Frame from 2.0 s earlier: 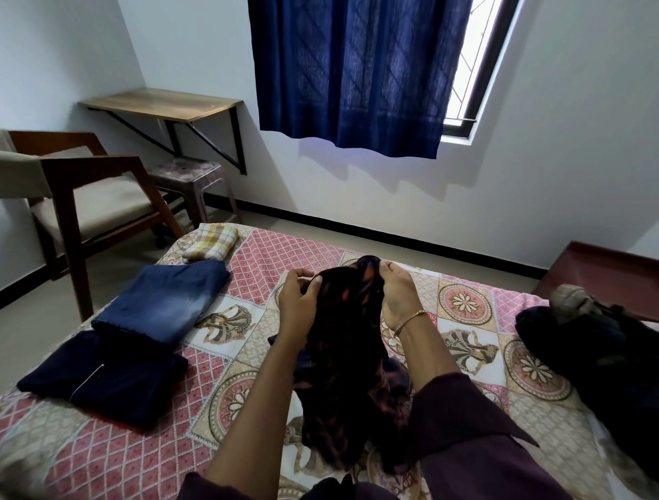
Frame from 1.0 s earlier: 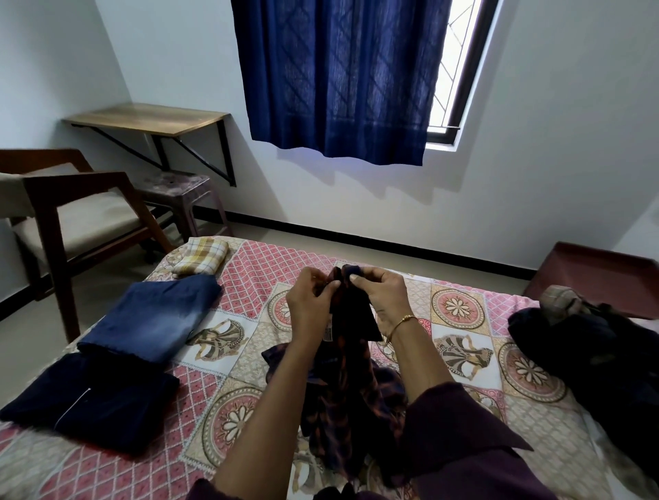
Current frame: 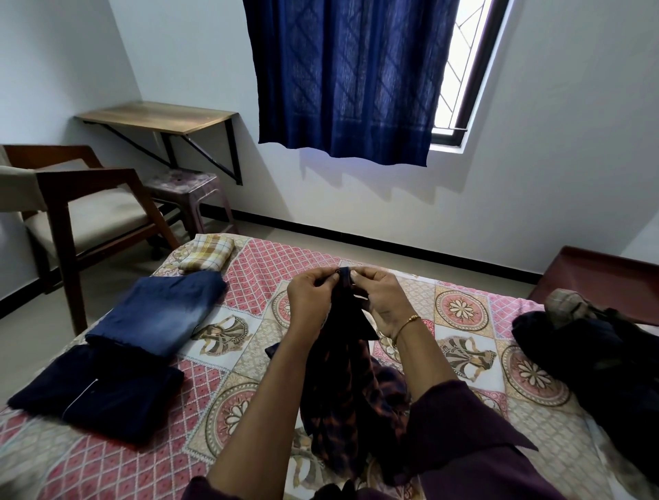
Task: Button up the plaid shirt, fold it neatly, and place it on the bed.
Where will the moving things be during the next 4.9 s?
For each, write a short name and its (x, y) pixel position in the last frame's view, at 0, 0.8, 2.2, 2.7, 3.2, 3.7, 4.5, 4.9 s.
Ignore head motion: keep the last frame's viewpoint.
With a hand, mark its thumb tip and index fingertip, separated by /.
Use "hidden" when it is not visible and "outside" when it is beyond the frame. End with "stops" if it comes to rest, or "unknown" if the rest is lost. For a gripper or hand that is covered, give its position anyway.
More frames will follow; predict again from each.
navy and orange plaid shirt: (348, 381) (346, 381) (342, 402) (328, 417) (325, 425) (339, 384) (385, 231) (397, 199)
left hand: (337, 276)/(338, 271) (334, 275)/(340, 280) (329, 330)/(333, 358) (328, 368)/(321, 379) (320, 324)/(316, 324) (336, 305)/(339, 320) (397, 74)/(398, 83) (411, 68)/(401, 36)
right hand: (349, 277)/(343, 275) (339, 280)/(335, 274) (340, 332)/(343, 334) (354, 369)/(350, 371) (362, 368)/(366, 361) (374, 318)/(377, 315) (424, 130)/(420, 139) (487, 52)/(477, 64)

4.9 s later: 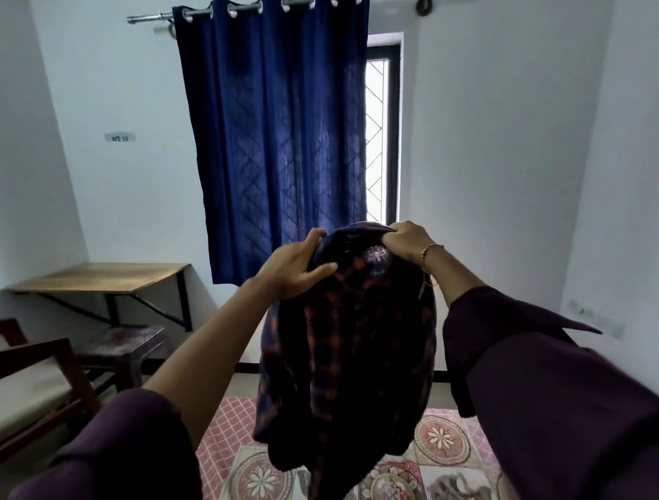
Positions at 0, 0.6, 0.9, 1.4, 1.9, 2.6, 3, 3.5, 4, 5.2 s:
navy and orange plaid shirt: (347, 356) (353, 375) (330, 371) (339, 350) (311, 348) (322, 359) (312, 363) (337, 368) (328, 366) (333, 378)
left hand: (336, 263)/(326, 236) (307, 250)/(289, 236) (292, 244)/(285, 237) (248, 188)/(256, 197) (259, 191)/(260, 203) (281, 207)/(283, 222) (283, 203)/(280, 226) (281, 225)/(282, 240) (280, 210)/(280, 228) (270, 213)/(260, 231)
right hand: (386, 240)/(382, 247) (389, 289)/(393, 251) (430, 242)/(418, 242) (377, 249)/(379, 248) (395, 235)/(398, 238) (391, 250)/(386, 255) (388, 248)/(385, 253) (381, 255)/(381, 250) (385, 252)/(387, 250) (397, 265)/(401, 274)

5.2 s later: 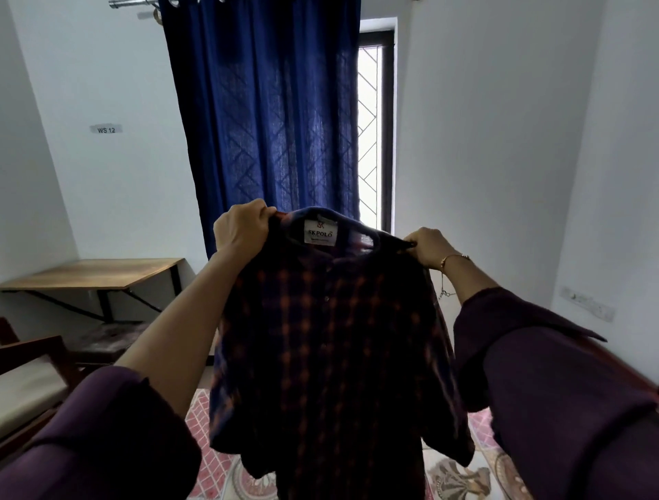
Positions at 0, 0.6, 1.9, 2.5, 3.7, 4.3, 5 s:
navy and orange plaid shirt: (338, 366) (343, 374) (351, 448) (343, 463) (339, 468) outside outside
left hand: (269, 201)/(260, 219) (238, 241)/(246, 241) (304, 352)/(306, 353) (306, 433)/(298, 430) outside outside outside
right hand: (399, 252)/(403, 261) (434, 237)/(427, 241) (400, 362)/(395, 364) (375, 451)/(377, 442) (379, 497)/(375, 499) outside outside

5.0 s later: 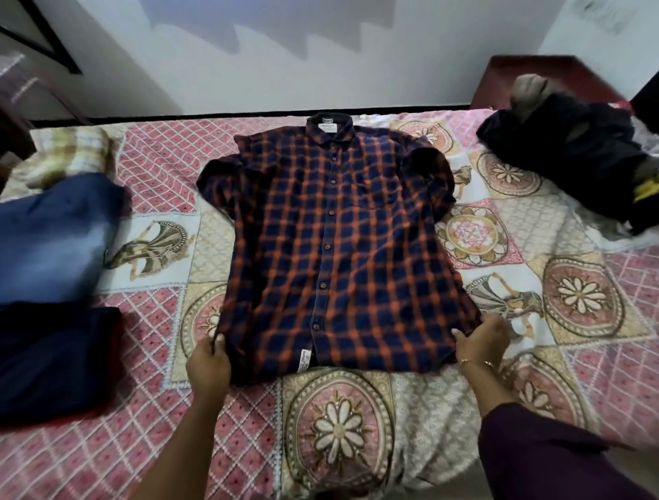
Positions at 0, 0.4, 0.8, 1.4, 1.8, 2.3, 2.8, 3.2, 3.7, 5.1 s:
navy and orange plaid shirt: (335, 247) (335, 247) (335, 248) (348, 256) (348, 258) (348, 272) (348, 277) (347, 273) (347, 274) hidden
left hand: (215, 338)/(217, 345) (222, 349)/(230, 331) (236, 356)/(226, 338) (196, 375)/(193, 362) (210, 372)/(251, 346) (261, 394)/(266, 391) (255, 396)/(219, 396) (222, 339)/(214, 339) (227, 315)/(217, 313) unknown
right hand: (459, 335)/(480, 322) (482, 354)/(471, 340) (472, 338)/(471, 334) (531, 360)/(526, 358) (506, 356)/(453, 349) (438, 383)/(434, 384) (436, 384)/(480, 378) (400, 331)/(427, 306) (367, 299)/(391, 280) (245, 198)/(242, 201)

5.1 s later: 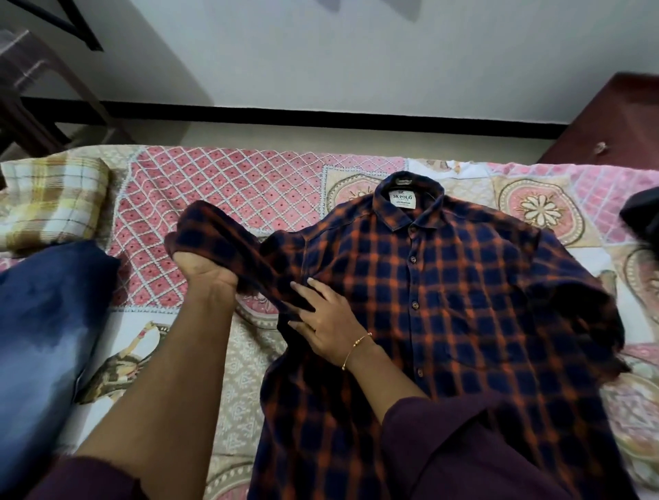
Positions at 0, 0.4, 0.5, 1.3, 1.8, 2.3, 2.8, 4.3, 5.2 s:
navy and orange plaid shirt: hidden hidden hidden (418, 342) (414, 361) (415, 375) (412, 374) (418, 376) (415, 393)
right hand: (287, 319)/(279, 305) (259, 301)/(267, 283) (247, 296)/(266, 286) (395, 275)/(363, 292) (413, 326)/(420, 312) (474, 381)/(469, 384) (468, 378)/(451, 384) (450, 390)/(436, 366) (464, 396)/(458, 390)

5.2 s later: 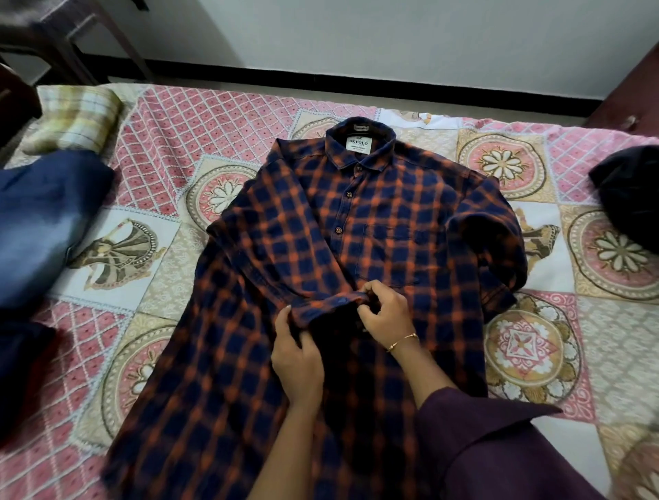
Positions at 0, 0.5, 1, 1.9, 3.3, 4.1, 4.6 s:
navy and orange plaid shirt: (329, 304) (332, 303) (336, 291) (385, 258) (336, 288) (328, 309) (304, 335)
left hand: (298, 330)/(285, 310) (312, 317)/(297, 321) (397, 277)/(385, 254) (491, 258)/(496, 251) (313, 298)/(295, 288) (375, 310)/(352, 268) (326, 403)/(321, 376)
right hand: (362, 305)/(358, 299) (372, 315)/(366, 319) (478, 278)/(472, 269) (590, 203)/(584, 189) (440, 271)/(441, 258) (459, 337)/(480, 320) (381, 443)/(391, 411)

